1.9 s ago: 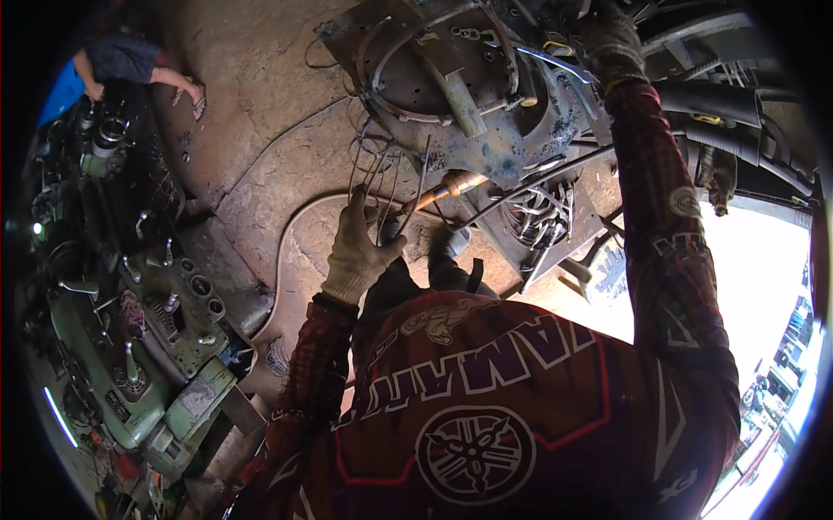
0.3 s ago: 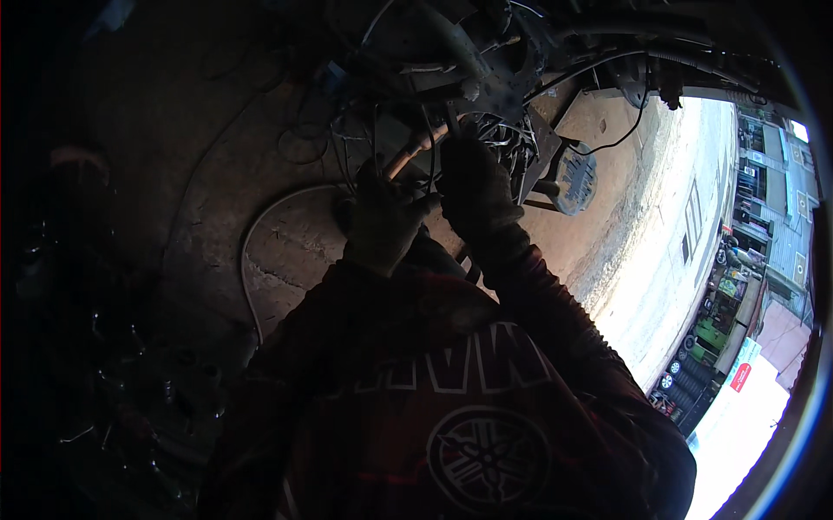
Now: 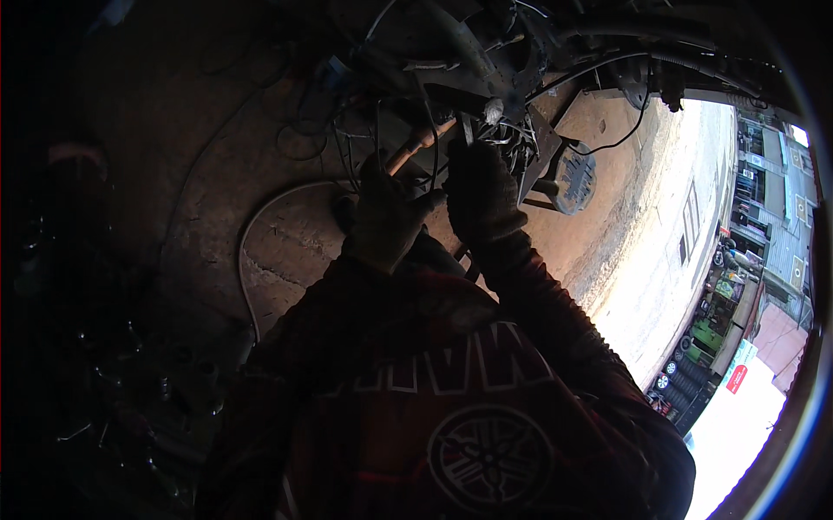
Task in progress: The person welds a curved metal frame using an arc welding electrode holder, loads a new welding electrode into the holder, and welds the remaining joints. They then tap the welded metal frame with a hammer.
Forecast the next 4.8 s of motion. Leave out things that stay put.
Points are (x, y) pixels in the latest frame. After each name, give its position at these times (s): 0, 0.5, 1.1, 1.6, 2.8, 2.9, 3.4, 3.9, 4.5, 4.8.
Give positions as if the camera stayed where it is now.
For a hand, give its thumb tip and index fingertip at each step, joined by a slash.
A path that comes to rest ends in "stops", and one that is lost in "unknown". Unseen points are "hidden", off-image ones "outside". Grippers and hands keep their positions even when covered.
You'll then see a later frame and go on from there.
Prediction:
curved metal rod frame: (385, 135) (381, 137) (372, 133) (251, 67) (358, 79) (344, 106) (365, 141) (375, 141) (376, 131) (374, 130)
metal hammer: (465, 109) (451, 104) (504, 111) (554, 75) (520, 7) (509, 4) hidden hidden hidden hidden
black welding electrode holder: (699, 64) (699, 64) (699, 64) (699, 64) (699, 64) (699, 64) (699, 64) (699, 64) (749, 98) (735, 207)
left hand: (438, 197)/(381, 152) (432, 194)/(402, 157) (415, 196)/(366, 160) (346, 182)/(208, 126) (407, 183)/(338, 109) (396, 191)/(330, 139) (424, 189)/(357, 165) (422, 184)/(357, 160) (428, 183)/(360, 149) (421, 194)/(358, 153)
right hand: (447, 180)/(444, 144) (442, 172)/(442, 135) (479, 177)/(483, 149) (523, 128)/(536, 102) (514, 23)/(513, 22) (511, 25)/(516, 17) (650, 81)/(667, 72) (665, 37)/(665, 36) (739, 79)/(735, 72) (716, 205)/(719, 185)

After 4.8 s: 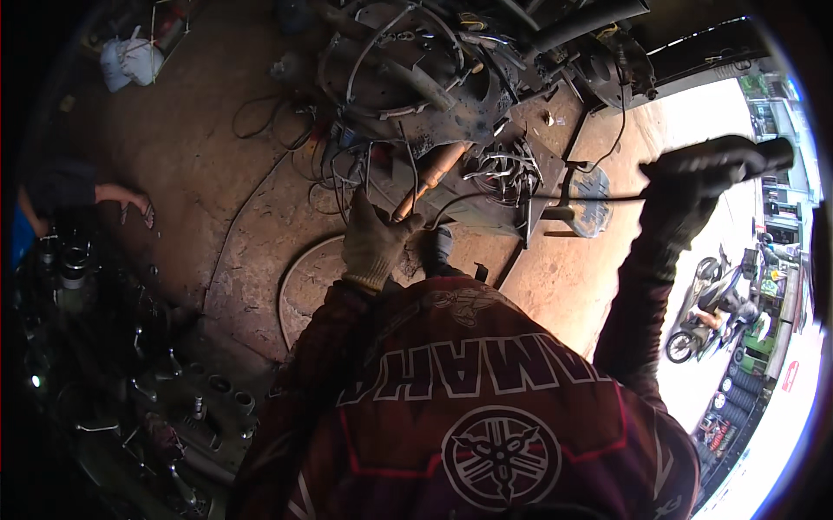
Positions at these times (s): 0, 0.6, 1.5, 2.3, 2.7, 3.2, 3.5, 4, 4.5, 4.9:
black welding electrode holder: (722, 162) (565, 298) (563, 301) (557, 296) (555, 294) (559, 293) (560, 289) stops
left hand: (419, 222)/(364, 193) (413, 227)/(362, 184) (411, 229)/(365, 186) (415, 226)/(355, 187) (404, 229)/(363, 189) (411, 219)/(355, 178) stops
right hand: (694, 164)/(698, 146) (540, 295)/(553, 270) (540, 305)/(549, 280) (529, 310)/(549, 282) (531, 302)/(552, 266) (533, 300)/(549, 265) (533, 297)/(547, 271) (529, 308)/(548, 279) (532, 306)/(545, 247) (531, 302)/(543, 246)

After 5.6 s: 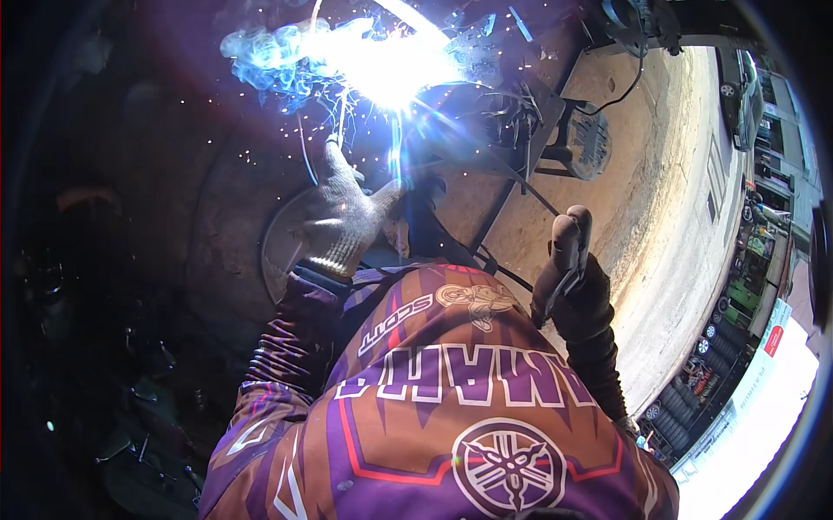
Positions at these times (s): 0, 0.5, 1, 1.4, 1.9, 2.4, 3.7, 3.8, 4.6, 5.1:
curved metal rod frame: (349, 130) (351, 132) (349, 133) (354, 107) (376, 22) outside outside outside outside outside
black welding electrode holder: (562, 260) (564, 265) (559, 264) (568, 238) (594, 138) (603, 110) (642, 131) (646, 132) (703, 74) hidden
left hand: (404, 182)/(336, 135) (405, 181)/(336, 136) (406, 185)/(335, 139) (408, 158)/(340, 115) (402, 82)/(389, 41) (442, 33)/outside (412, 24)/outside (416, 17)/outside outside outside
right hand: (537, 278)/(554, 250) (542, 278)/(558, 225) (538, 277)/(556, 223) (537, 249)/(553, 226) (565, 149)/(580, 111) (581, 119)/(589, 98) (619, 132)/(618, 117) (618, 132)/(620, 118) (688, 77)/(680, 71) unknown

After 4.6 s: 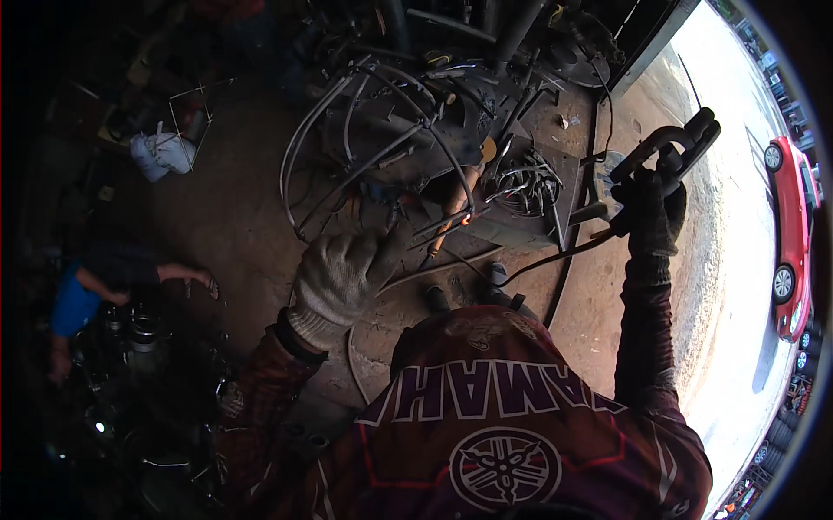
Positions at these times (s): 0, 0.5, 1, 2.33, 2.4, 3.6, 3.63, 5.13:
curved metal rod frame: (371, 156) (407, 121) (391, 130) (376, 212) (378, 215) (398, 224) (399, 225) (411, 233)
black welding electrode holder: (664, 153) (607, 11) outside hidden hidden hidden hidden (545, 8)
left hand: (370, 249)/(399, 222) (398, 217)/(435, 198) (405, 226)/(432, 195) (381, 273)/(329, 236) (379, 276)/(328, 241) (395, 264)/(351, 241) (397, 265)/(354, 242) (435, 258)/(390, 241)
right hand: (647, 175)/(643, 164) outside outside (368, 267)/(366, 252) (370, 274)/(370, 256) (474, 108)/(487, 96) (476, 111)/(488, 99) (461, 214)/(456, 204)

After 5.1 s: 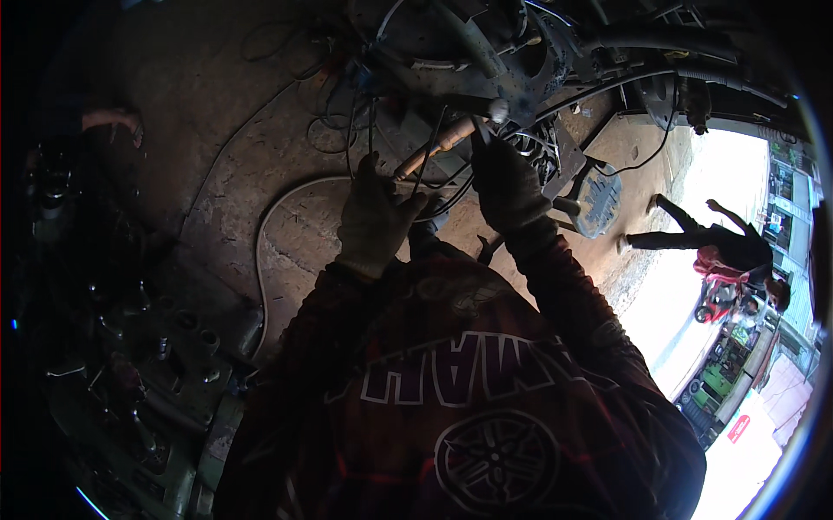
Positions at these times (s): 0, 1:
metal hammer: (476, 113) (501, 110)

